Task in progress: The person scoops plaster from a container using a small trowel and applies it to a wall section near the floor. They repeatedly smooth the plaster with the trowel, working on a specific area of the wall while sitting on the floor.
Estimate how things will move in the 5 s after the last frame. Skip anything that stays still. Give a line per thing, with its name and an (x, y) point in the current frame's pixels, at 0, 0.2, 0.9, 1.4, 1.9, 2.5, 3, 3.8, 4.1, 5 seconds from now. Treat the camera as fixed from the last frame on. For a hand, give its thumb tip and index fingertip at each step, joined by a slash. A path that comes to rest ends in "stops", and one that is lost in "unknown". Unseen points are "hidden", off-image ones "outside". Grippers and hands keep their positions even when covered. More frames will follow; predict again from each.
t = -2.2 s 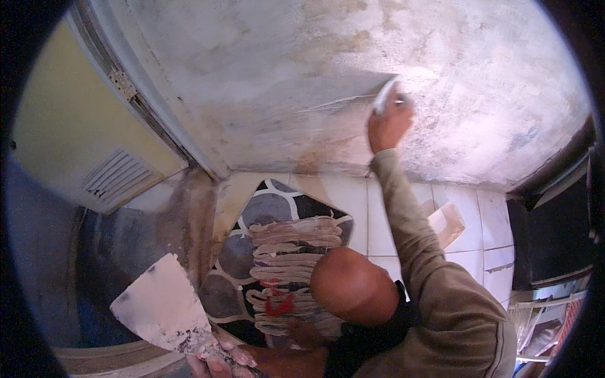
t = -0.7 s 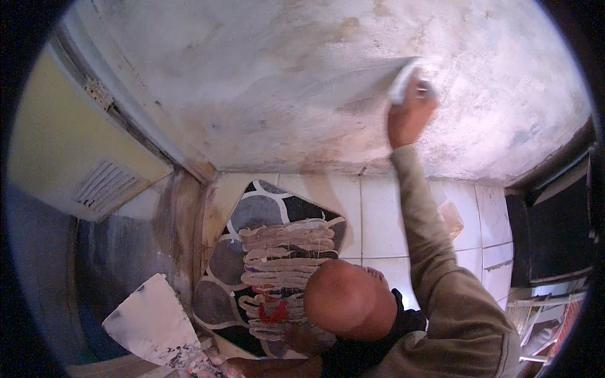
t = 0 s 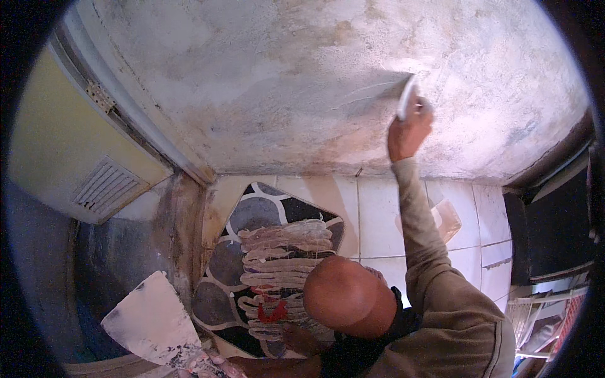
wide putty knife with black and orange handle: (159, 331) (161, 327) (159, 334) (163, 324) (163, 327) (163, 321) (168, 317) (167, 319) (171, 314) (172, 315)
small rectangular metal trowel blade: (408, 96) (332, 134) (339, 171) (312, 176) (312, 184) (333, 170) (329, 174) (350, 121) (330, 182) (324, 160)
left hand: (204, 377)/(191, 353) (205, 373)/(190, 345) (203, 369)/(195, 354) (203, 366)/(191, 347) (203, 363)/(192, 348) (204, 361)/(196, 343) (211, 361)/(200, 342) (200, 356)/(196, 341) (209, 353)/(199, 336) (219, 356)/(212, 360)
right hand: (401, 118)/(414, 88) (340, 150)/(330, 126) (338, 181)/(335, 171) (319, 179)/(313, 176) (315, 185)/(312, 181) (339, 174)/(333, 172) (325, 182)/(323, 175) (359, 118)/(347, 114) (335, 187)/(328, 184) (323, 166)/(317, 158)

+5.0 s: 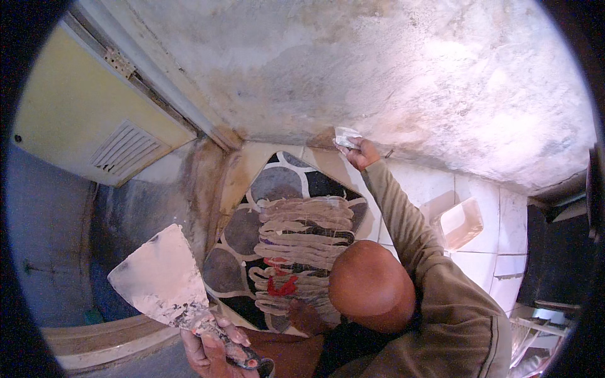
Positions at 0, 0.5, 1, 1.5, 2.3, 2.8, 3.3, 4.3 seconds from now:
wide putty knife with black and orange handle: (170, 291) (166, 297) (166, 296) (166, 294) (166, 292) (250, 245) (254, 264) (238, 263)
small rectangular metal trowel blade: (347, 138) (387, 91) (344, 160) (352, 148) (383, 110) (419, 109) (355, 168) (448, 59)
left hand: (213, 337)/(205, 340) (199, 338)/(194, 319) (194, 337)/(201, 320) (205, 339)/(194, 318) (212, 342)/(197, 319) (257, 289)/(268, 278) (260, 306)/(269, 295) (250, 306)/(255, 296)
right hand: (345, 145)/(340, 136) (403, 93)/(387, 86) (346, 160)/(342, 156) (356, 148)/(350, 143) (393, 111)/(383, 104) (433, 124)/(429, 94) (369, 176)/(361, 165) (466, 59)/(448, 54)

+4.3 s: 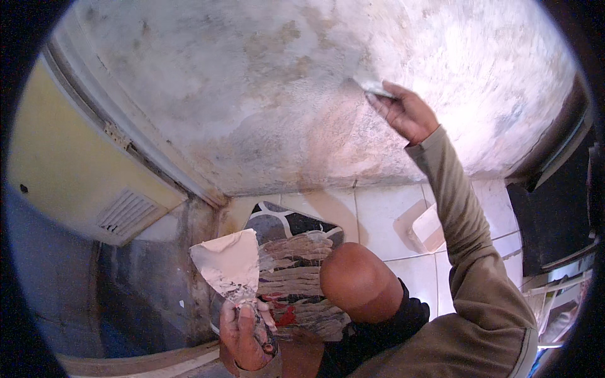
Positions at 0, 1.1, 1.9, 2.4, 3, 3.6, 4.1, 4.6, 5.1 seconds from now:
wide putty knife with black and orange handle: (233, 276) (247, 205) (218, 267) (223, 300) (232, 296) (231, 296) (242, 296) (236, 294) (234, 298)
small rectangular metal trowel blade: (374, 88) (304, 198) (305, 15) (302, 27) (287, 63) (279, 38) (288, 5) (291, 8) (325, 27)
left hand: (244, 307)/(249, 302) (245, 255)/(233, 223) (233, 314)/(216, 295) (236, 335)/(236, 325) (246, 336)/(244, 326) (245, 336)/(238, 323) (252, 336)/(243, 320) (248, 335)/(245, 323) (246, 337)/(244, 326)
right hand: (388, 83)/(375, 83) (318, 195)/(310, 184) (320, 29)/(307, 2) (323, 32)/(297, 19) (301, 73)/(286, 64) (287, 40)/(264, 33) (306, 9)/outside (312, 19)/(285, 9) (344, 41)/(314, 23)

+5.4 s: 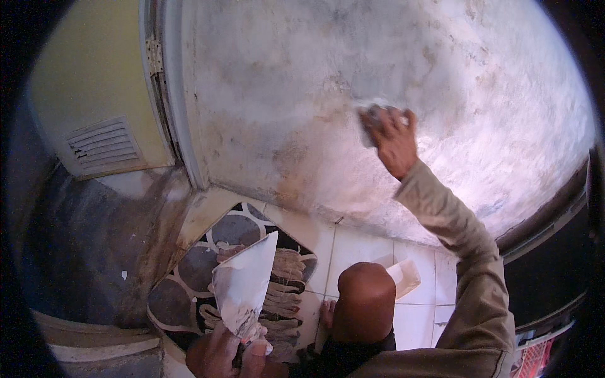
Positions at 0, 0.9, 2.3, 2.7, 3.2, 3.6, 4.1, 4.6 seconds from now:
wide putty knife with black and orange handle: (242, 295) (236, 299) (243, 301) (239, 299) (234, 300) (234, 302) (229, 308) (227, 307)
small rectangular metal trowel blade: (374, 121) (322, 143) (350, 147) (360, 137) (376, 123) (342, 133) (325, 131) (345, 143)
left hand: (253, 342)/(246, 328) (249, 350)/(244, 334) (254, 345)/(246, 327) (253, 342)/(243, 320) (246, 347)/(243, 333) (252, 348)/(246, 328) (246, 354)/(243, 339) (250, 350)/(248, 334)
right hand: (373, 134)/(364, 113) (323, 156)/(317, 138) (349, 155)/(343, 137) (363, 137)/(360, 118) (384, 132)/(371, 111) (348, 148)/(338, 132) (331, 145)/(328, 126) (347, 154)/(343, 134)

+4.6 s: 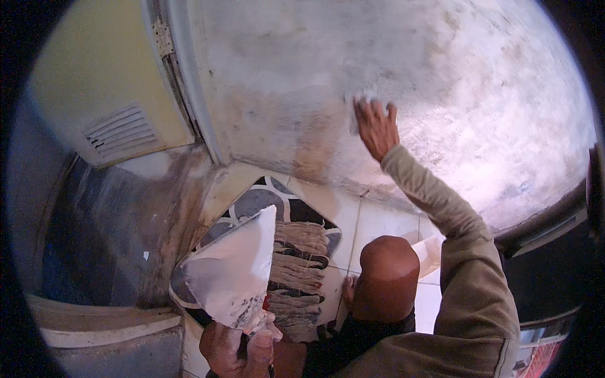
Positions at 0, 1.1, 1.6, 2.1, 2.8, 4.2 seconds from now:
wide putty knife with black and orange handle: (238, 283) (207, 289) (199, 296) (210, 303) (219, 292) (309, 215)
small rectangular metal trowel blade: (364, 112) (314, 127) (317, 141) (360, 149) (318, 102) (387, 165)
left hand: (260, 330)/(260, 313) (241, 338)/(238, 319) (240, 346)/(238, 330) (245, 349)/(243, 330) (254, 344)/(251, 323) (286, 258)/(290, 255)
right hand: (367, 123)/(361, 103) (324, 148)/(313, 132) (317, 157)/(311, 142) (363, 156)/(356, 139) (329, 122)/(320, 102) (397, 171)/(393, 155)

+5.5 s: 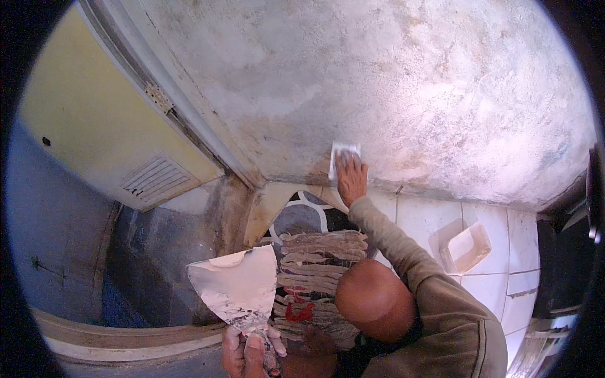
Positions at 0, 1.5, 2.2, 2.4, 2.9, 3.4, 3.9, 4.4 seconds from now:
wide putty knife with black and orange handle: (241, 295) (275, 230) (194, 253) (182, 287) (197, 286) (195, 289) (212, 285) (324, 253)
small rectangular metal trowel blade: (344, 161) (337, 226) (328, 208) (310, 203) (309, 187) (331, 201) (347, 177) (467, 252)
left hand: (264, 344)/(260, 325) (271, 260)/(269, 247) (214, 283)/(216, 279) (215, 318)/(211, 306) (217, 317)/(213, 306) (222, 327)/(226, 314) (240, 324)/(235, 307) (348, 272)/(341, 271)
right hand: (349, 170)/(342, 149) (347, 223)/(339, 221) (332, 212)/(328, 209) (317, 205)/(313, 201) (310, 185)/(306, 182) (336, 200)/(330, 199) (349, 176)/(343, 174) (473, 254)/(473, 250)

